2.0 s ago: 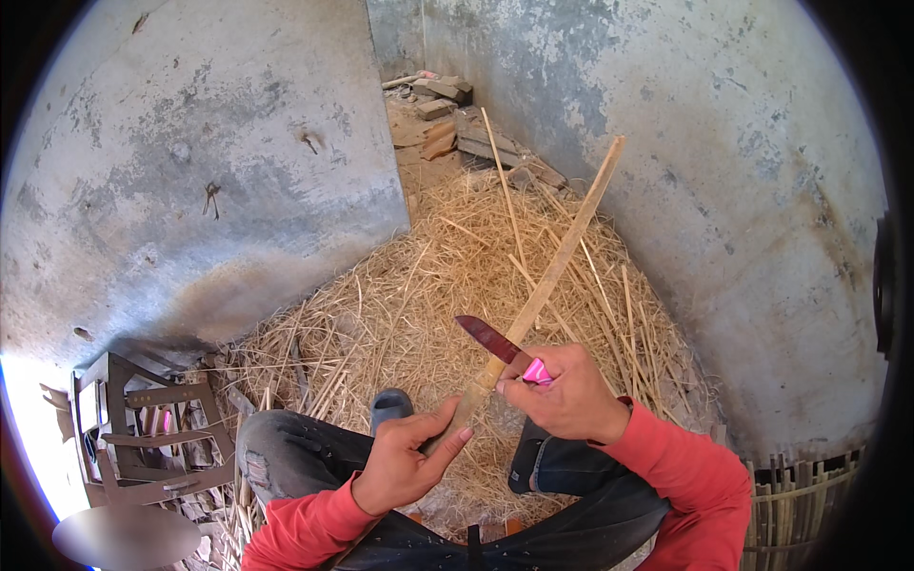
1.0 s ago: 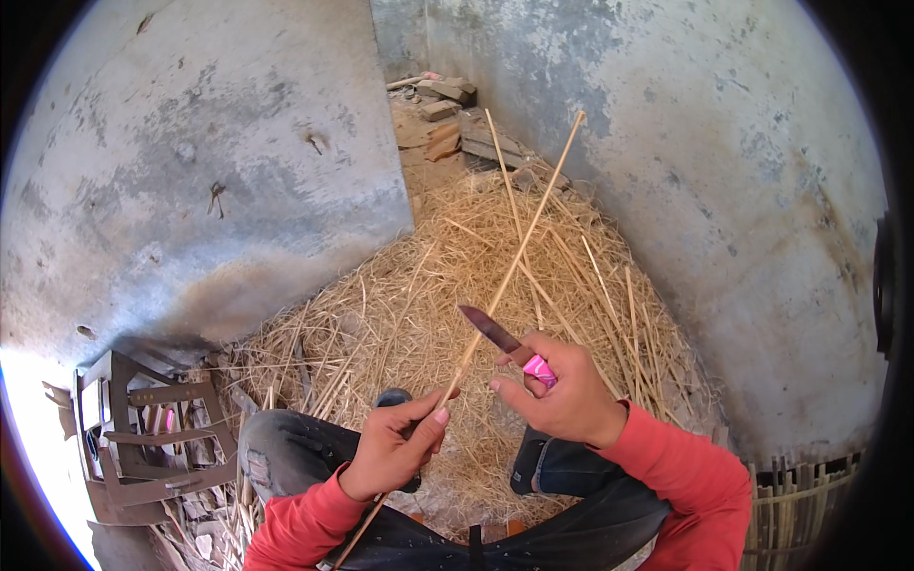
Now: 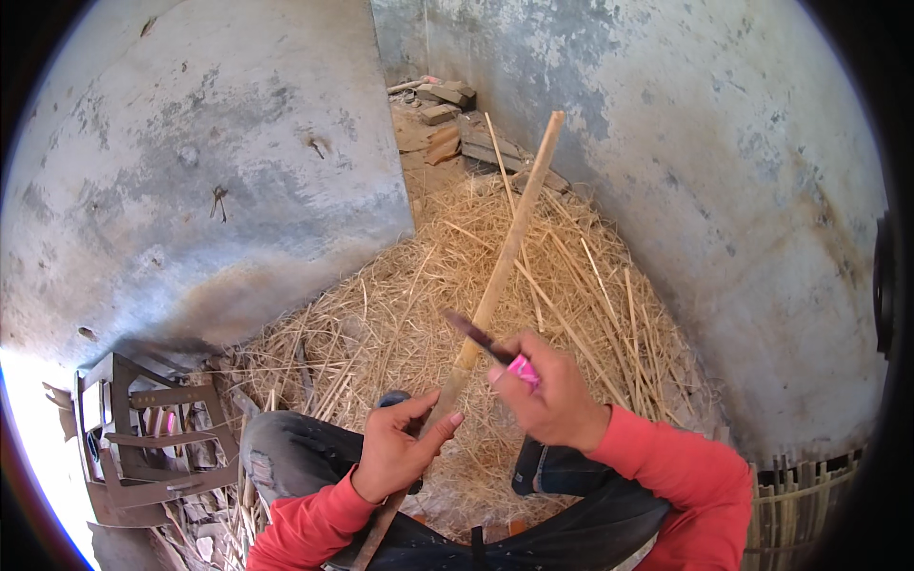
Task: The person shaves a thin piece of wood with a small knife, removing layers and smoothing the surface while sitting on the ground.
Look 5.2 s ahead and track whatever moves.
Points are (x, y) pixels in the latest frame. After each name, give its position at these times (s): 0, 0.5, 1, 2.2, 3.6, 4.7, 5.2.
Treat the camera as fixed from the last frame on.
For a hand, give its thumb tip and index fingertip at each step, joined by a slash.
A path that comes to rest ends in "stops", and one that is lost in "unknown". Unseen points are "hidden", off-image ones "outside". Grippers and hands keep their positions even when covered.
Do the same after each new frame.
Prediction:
long thin bamboo strip: (473, 343) (517, 376) (493, 353) (497, 354) (503, 335) (526, 365) (522, 376)
small knife with pink handle: (500, 353) (576, 279) (502, 349) (523, 315) (514, 350) (618, 281) (633, 248)
left hand: (455, 418)/(452, 396) (473, 445)/(481, 418) (458, 425)/(459, 394) (461, 420)/(483, 405) (453, 417)/(477, 403) (468, 451)/(486, 419) (464, 459)/(479, 420)
right hand: (498, 369)/(509, 368) (581, 285)/(586, 313) (514, 357)/(530, 376) (530, 324)/(540, 348) (497, 378)/(489, 372) (583, 298)/(583, 302) (635, 256)/(630, 282)

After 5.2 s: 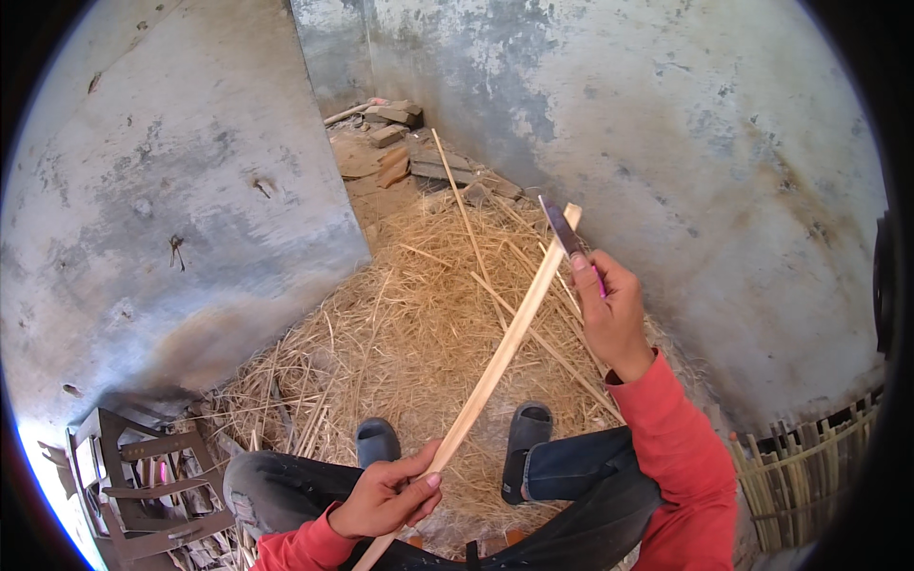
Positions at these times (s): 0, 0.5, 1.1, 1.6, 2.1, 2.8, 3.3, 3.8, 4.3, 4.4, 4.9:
long thin bamboo strip: (480, 394) (487, 410) (459, 390) (465, 401) (442, 391) (450, 383) (481, 386) (453, 371) (463, 391) (456, 388) (455, 377)
small knife with pink handle: (577, 253) (596, 245) (519, 298) (557, 259) (450, 403) (489, 347) (550, 288) (449, 387) (499, 315) (464, 361) (496, 336)
left hand: (432, 481)/(444, 441) (432, 484)/(446, 446) (416, 469)/(430, 430) (414, 477)/(431, 437) (410, 456)/(428, 419) (421, 458)/(439, 418) (432, 473)/(450, 442) (420, 451)/(442, 427) (425, 466)/(447, 443) (425, 460)/(447, 437) (416, 458)/(441, 438)
right hand: (579, 260)/(579, 287) (600, 249)/(602, 279) (528, 311)/(536, 328) (565, 270)/(560, 289) (463, 407)/(483, 413) (464, 375)/(469, 375) (555, 287)/(542, 305) (458, 391)/(478, 400) (507, 325)/(521, 343) (473, 371)/(494, 382) (480, 355)/(486, 362)

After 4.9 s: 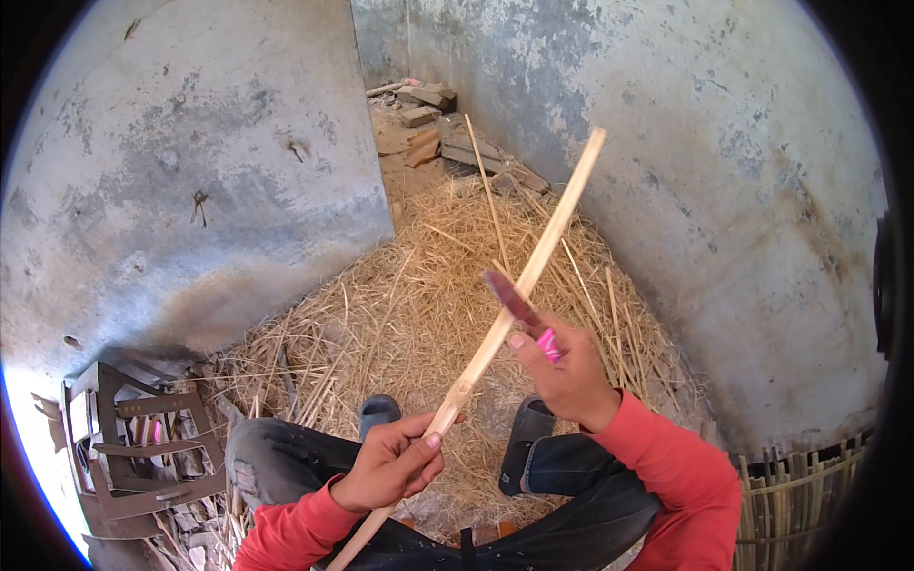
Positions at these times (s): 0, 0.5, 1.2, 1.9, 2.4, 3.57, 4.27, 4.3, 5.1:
long thin bamboo strip: (483, 357) (505, 374) (517, 383) (516, 383) (519, 386) (506, 374) (494, 364) (495, 362) (478, 347)
small knife with pink handle: (530, 320) (618, 267) (655, 238) (646, 238) (656, 232) (630, 236) (606, 244) (595, 248) (531, 297)
left hand: (436, 436)/(461, 418) (446, 452)/(468, 425) (451, 468)/(471, 436) (449, 471)/(463, 439) (450, 472)/(465, 442) (438, 461)/(453, 432) (431, 455)/(447, 425) (432, 455)/(450, 426) (420, 448)/(439, 419)
right hand: (514, 337)/(516, 345) (589, 274)/(590, 290) (651, 246)/(659, 210) (648, 255)/(651, 217) (659, 246)/(659, 214) (619, 265)/(613, 233) (600, 274)/(594, 239) (603, 274)/(597, 240) (547, 321)/(533, 286)

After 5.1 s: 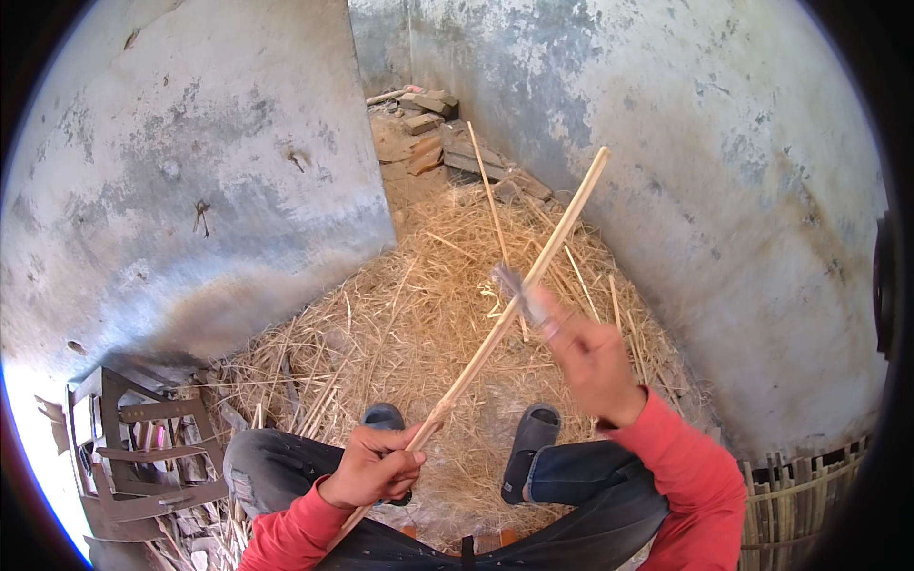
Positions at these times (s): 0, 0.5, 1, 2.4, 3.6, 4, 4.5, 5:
long thin bamboo strip: (478, 358) (479, 359) (477, 366) (496, 395) (487, 396) (492, 399) (474, 381) (488, 389)
small knife with pink handle: (531, 310) (468, 389) (507, 335) (631, 220) (627, 235) (631, 228) (491, 343) (636, 207)
left hand: (420, 458)/(439, 430) (427, 449)/(446, 420) (422, 461)/(441, 430) (431, 479)/(443, 447) (431, 485)/(440, 437) (422, 489)/(436, 445) (415, 478)/(428, 430) (412, 488)/(429, 439)
right hand: (548, 334)/(534, 299) (494, 408)/(472, 387) (527, 356)/(509, 310) (636, 232)/(633, 198) (638, 243)/(633, 200) (638, 243)/(630, 204) (526, 373)/(486, 332) (642, 223)/(637, 180)

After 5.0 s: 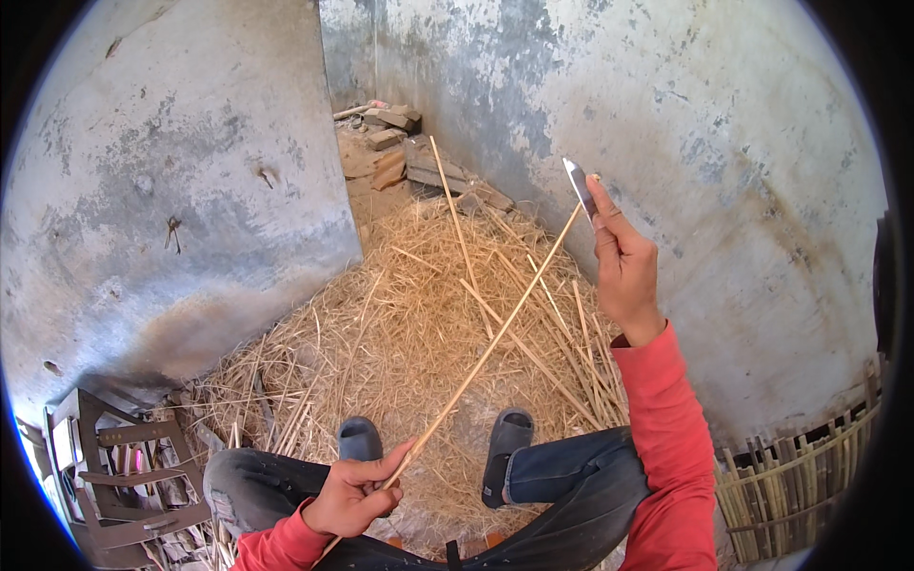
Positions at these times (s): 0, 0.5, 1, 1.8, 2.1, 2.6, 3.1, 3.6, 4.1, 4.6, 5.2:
long thin bamboo strip: (460, 393) (467, 391) (466, 386) (462, 388) (457, 379) (444, 381) (460, 385) (442, 373) (435, 382) (431, 378) (440, 387)
small knife with pink handle: (591, 211) (590, 233) (580, 246) (577, 237) (561, 238) (540, 273) (565, 248) (502, 308) (454, 381) (439, 375) (417, 409)
left hand: (395, 494)/(407, 445) (397, 496)/(409, 450) (396, 493)/(409, 449) (392, 494)/(409, 446) (390, 487)/(405, 439) (384, 486)/(396, 439) (395, 489)/(410, 441) (382, 482)/(398, 431) (386, 474)/(401, 427) (392, 473)/(407, 428) (399, 475)/(415, 427)
right hand: (598, 225)/(591, 186) (599, 249)/(589, 214) (588, 257)/(574, 223) (590, 252)/(583, 216) (574, 255)/(564, 219) (552, 284)/(544, 249) (565, 277)/(556, 241) (521, 312)/(509, 268) (482, 378)/(456, 342) (470, 385)/(443, 336) (433, 436)/(410, 379)

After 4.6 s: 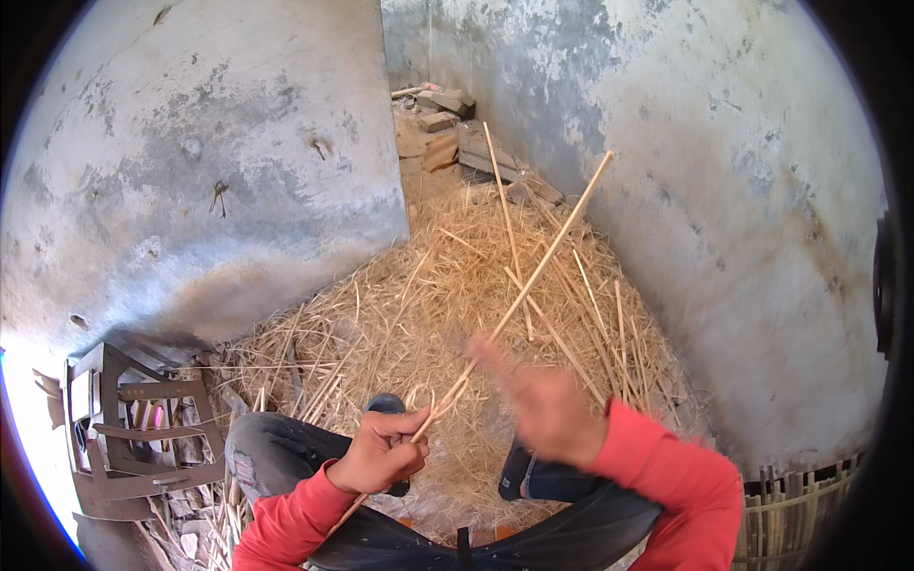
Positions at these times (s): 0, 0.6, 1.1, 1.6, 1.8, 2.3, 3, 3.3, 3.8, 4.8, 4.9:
long thin bamboo strip: (474, 361) (482, 371) (460, 357) (501, 375) (499, 376) (492, 372) (484, 371) (485, 372) (470, 372) (485, 385) (486, 380)
small knife with pink handle: (486, 358) (462, 390) (531, 354) (649, 227) (635, 239) (608, 261) (530, 312) (554, 284) (508, 334) (486, 361) (458, 393)
left hand: (421, 453)/(444, 409) (428, 456)/(452, 409) (415, 445)/(441, 404) (428, 474)/(461, 432) (429, 472)/(460, 432) (418, 473)/(453, 432) (418, 466)/(454, 419) (423, 462)/(451, 417) (421, 452)/(452, 416) (443, 443)/(468, 421) (440, 444)/(466, 418)
right hand: (515, 372)/(495, 319) (471, 420)/(460, 358) (508, 391)/(521, 298) (653, 240)/(654, 204) (646, 246)/(643, 212) (625, 268)/(620, 233) (555, 343)/(535, 304) (560, 328)/(541, 282) (536, 363)/(508, 320) (519, 390)/(490, 343) (491, 418)/(455, 375)

